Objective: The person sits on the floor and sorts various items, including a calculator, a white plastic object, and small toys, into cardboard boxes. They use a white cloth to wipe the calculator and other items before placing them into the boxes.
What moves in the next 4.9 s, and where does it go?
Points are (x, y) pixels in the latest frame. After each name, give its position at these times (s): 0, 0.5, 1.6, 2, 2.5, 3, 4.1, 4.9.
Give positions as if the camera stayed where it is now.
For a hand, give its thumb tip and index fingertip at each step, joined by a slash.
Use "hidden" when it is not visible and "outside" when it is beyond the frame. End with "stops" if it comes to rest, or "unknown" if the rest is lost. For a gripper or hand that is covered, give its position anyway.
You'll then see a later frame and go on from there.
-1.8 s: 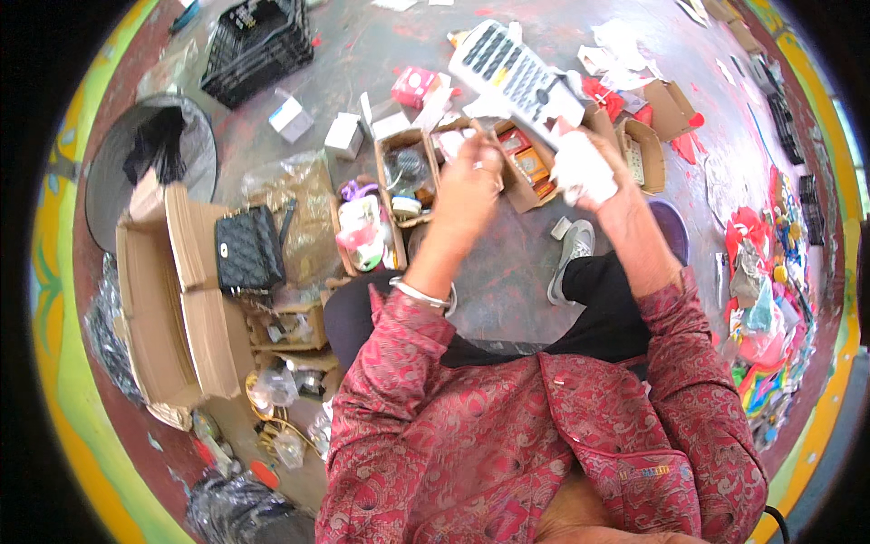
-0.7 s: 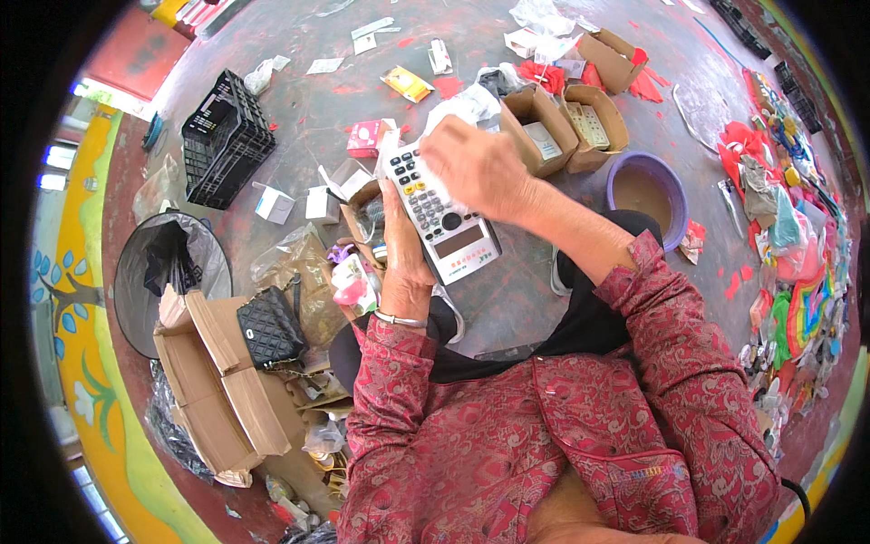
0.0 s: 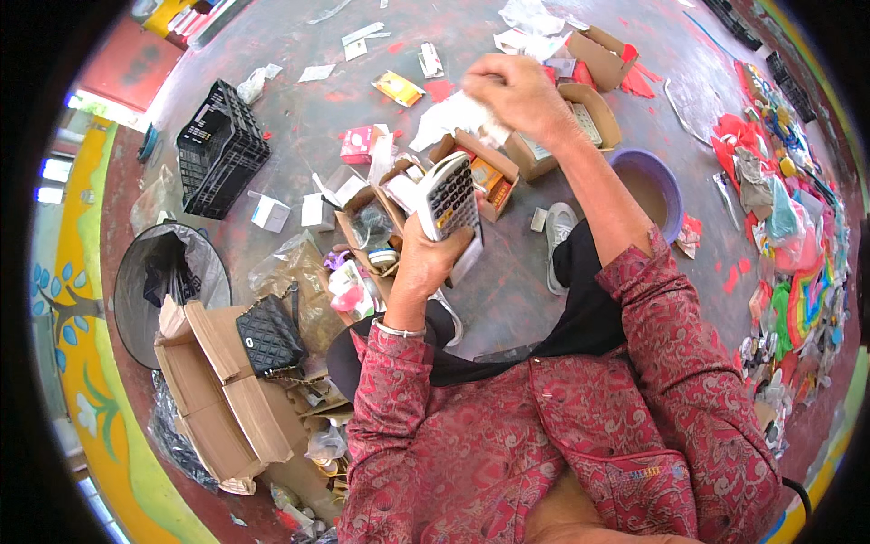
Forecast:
white scientific calculator: (453, 211) (442, 222) (390, 192) (393, 212) (454, 233) (437, 226) (438, 237) (376, 195)
white cloth: (481, 120) (470, 138) (427, 236) (454, 257) (427, 172) (463, 140) (429, 181) (455, 250)
left hand: (472, 229)/(468, 189) (442, 223)/(449, 191) (345, 195)/(383, 179) (335, 199)/(389, 162) (413, 198)/(463, 183) (387, 195)/(447, 176) (406, 204)/(430, 187) (340, 201)/(367, 171)
right hand: (465, 84)/(469, 84) (460, 107)/(470, 107) (435, 229)/(442, 207) (421, 234)/(424, 205) (419, 157)/(422, 148) (459, 138)/(464, 134) (431, 146)/(433, 137) (415, 232)/(432, 218)

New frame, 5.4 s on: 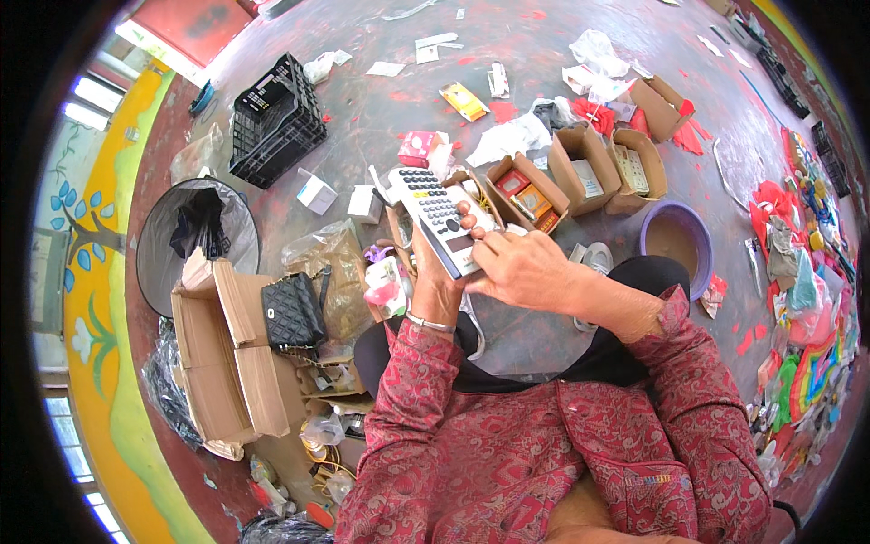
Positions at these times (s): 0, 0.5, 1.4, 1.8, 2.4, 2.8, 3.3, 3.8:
white scientific calculator: (436, 220) (501, 254) (461, 221) (499, 251) (498, 231) (489, 238) (468, 212) (477, 211)
white cloth: (511, 234) (495, 189) (545, 201) (482, 202) (541, 172) (493, 184) (572, 180) (563, 162)
left hand: (421, 200)/(452, 195) (491, 224)/(515, 239) (402, 197)/(481, 178) (458, 217)/(510, 208) (507, 245)/(505, 201) (472, 211)/(486, 199) (448, 198)/(475, 186) (458, 192)/(483, 195)
right hand: (477, 281)/(487, 257) (492, 167)/(502, 165) (532, 160)/(532, 167) (485, 184)/(490, 175) (528, 147)/(542, 148) (488, 156)/(497, 151) (572, 142)/(567, 147) (559, 127)/(555, 139)

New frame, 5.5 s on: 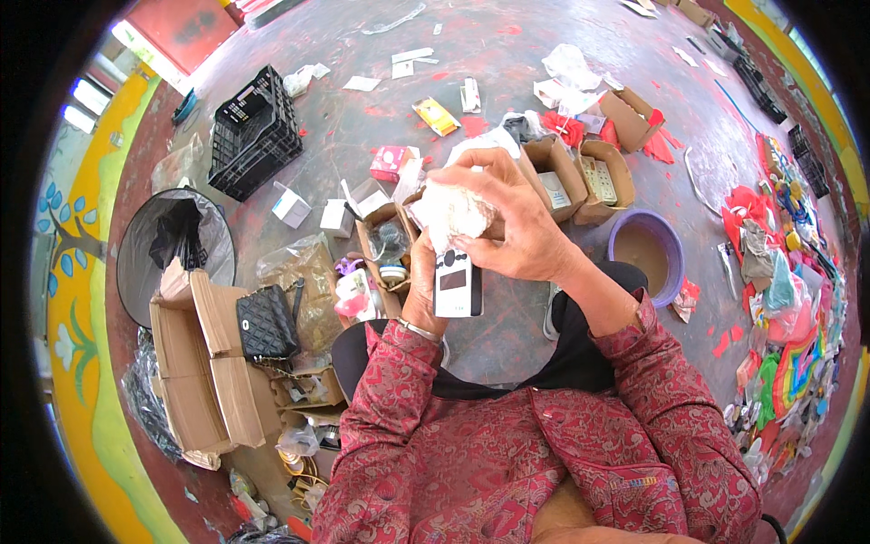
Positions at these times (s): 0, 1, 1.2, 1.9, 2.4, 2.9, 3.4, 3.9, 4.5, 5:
white scientific calculator: (454, 256) (410, 212) (404, 206) (482, 236) (480, 232) (456, 221) (462, 230) (444, 231) (451, 217) (431, 218)
white cloth: (450, 215) (490, 251) (480, 261) (565, 200) (556, 151) (522, 173) (492, 156) (515, 206) (522, 207) (504, 162)
left hand: (442, 218)/(466, 202) (380, 200)/(400, 188) (377, 198)/(385, 181) (396, 217)/(502, 215) (469, 262)/(491, 218) (430, 248)/(467, 196) (458, 271)/(480, 203) (450, 281)/(477, 205) (459, 228)/(455, 207) (442, 224)/(434, 207)
right hand: (461, 234)/(452, 202) (469, 212)/(461, 213) (447, 234)/(450, 223) (545, 204)/(512, 189) (535, 124)/(529, 121) (519, 140)/(509, 144) (491, 157)/(489, 153) (480, 177)/(470, 172) (493, 196)/(488, 174) (488, 149)/(491, 140)

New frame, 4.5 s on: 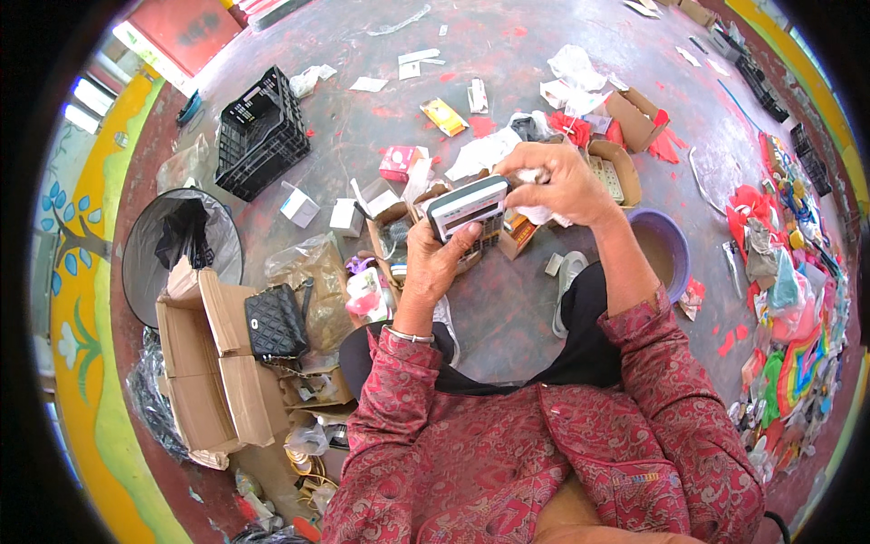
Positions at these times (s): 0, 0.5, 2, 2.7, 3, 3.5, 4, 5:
white scientific calculator: (469, 214) (448, 215) (428, 207) (470, 194) (509, 205) (548, 192) (520, 161) (507, 235)
white cloth: (538, 204) (519, 161) (506, 232) (528, 230) (575, 233) (581, 215) (583, 210) (577, 290)
left hand: (476, 225)/(471, 205) (459, 221)/(450, 205) (403, 197)/(422, 187) (480, 204)/(485, 189) (541, 235)/(537, 227) (575, 351)/(570, 341) (555, 274)/(546, 272) (530, 293)/(531, 268)
right hand: (510, 194)/(505, 172) (504, 148)/(506, 140) (491, 197)/(506, 211) (511, 189)/(501, 188) (554, 190)/(544, 199) (564, 183)/(561, 191) (570, 167)/(554, 170) (562, 250)/(539, 245)

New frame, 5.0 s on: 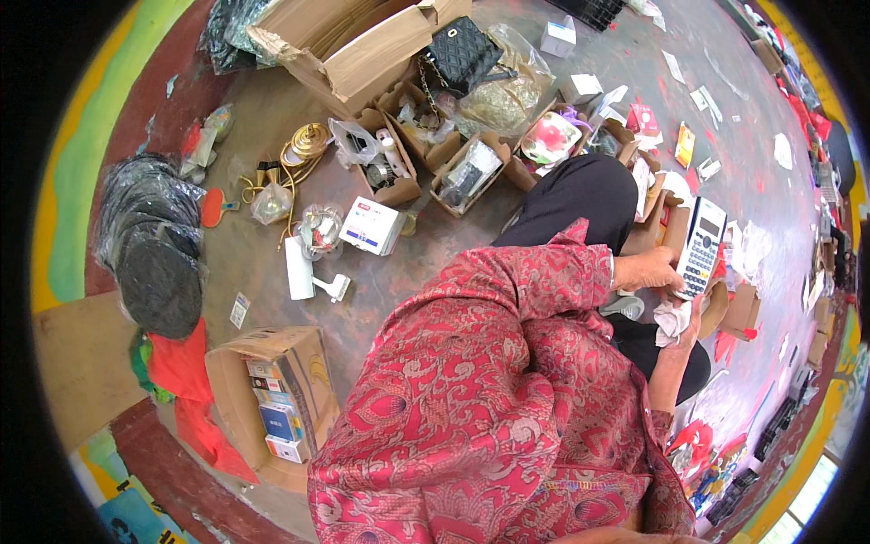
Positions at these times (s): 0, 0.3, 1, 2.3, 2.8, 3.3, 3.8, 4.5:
white scientific calculator: (700, 249) (706, 245) (377, 137) (476, 170) (461, 158) (385, 121) (405, 131) (469, 180)
white cloth: (672, 321) (671, 321) (690, 318) (670, 313) stops
left hand: (684, 286)/(691, 278) (700, 277)/(701, 264) (393, 154)/(395, 146) (473, 183)/(474, 181) (459, 169)/(463, 167) (390, 131)/(390, 123) (409, 147)/(413, 140) (450, 182)/(448, 166)
right hand: (700, 295)/(688, 275) (706, 302)/(691, 276) (720, 295)/(703, 280) (692, 282)/(676, 278) stops

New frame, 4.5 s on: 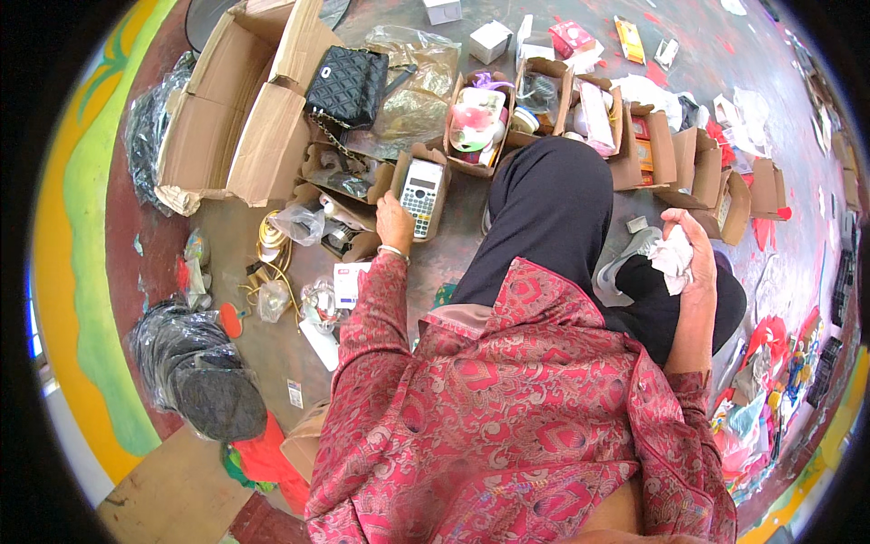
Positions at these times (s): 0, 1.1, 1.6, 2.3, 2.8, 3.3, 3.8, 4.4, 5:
white scientific calculator: (420, 197) hidden (479, 180) hidden hidden hidden hidden hidden hidden
white cloth: (672, 258) (784, 214) (728, 141) (748, 162) (743, 197) (708, 144) (720, 142) (707, 144) (694, 124)
left hand: (402, 210)/(393, 196) (781, 220)/(773, 167) (715, 130)/(713, 133) (721, 159)/(722, 128) (726, 196)/(725, 193) (708, 134)/(709, 134) (718, 135)/(724, 124) (689, 147)/(700, 115) (663, 122)/(652, 68)
right hand: (684, 213)/(666, 216) (803, 219)/(792, 207) (752, 147)/(748, 147) (780, 168)/(784, 156) (777, 178)/(779, 143) (729, 140)/(722, 138) (752, 137)/(733, 121) (740, 144)/(732, 141) (704, 145)/(714, 115)

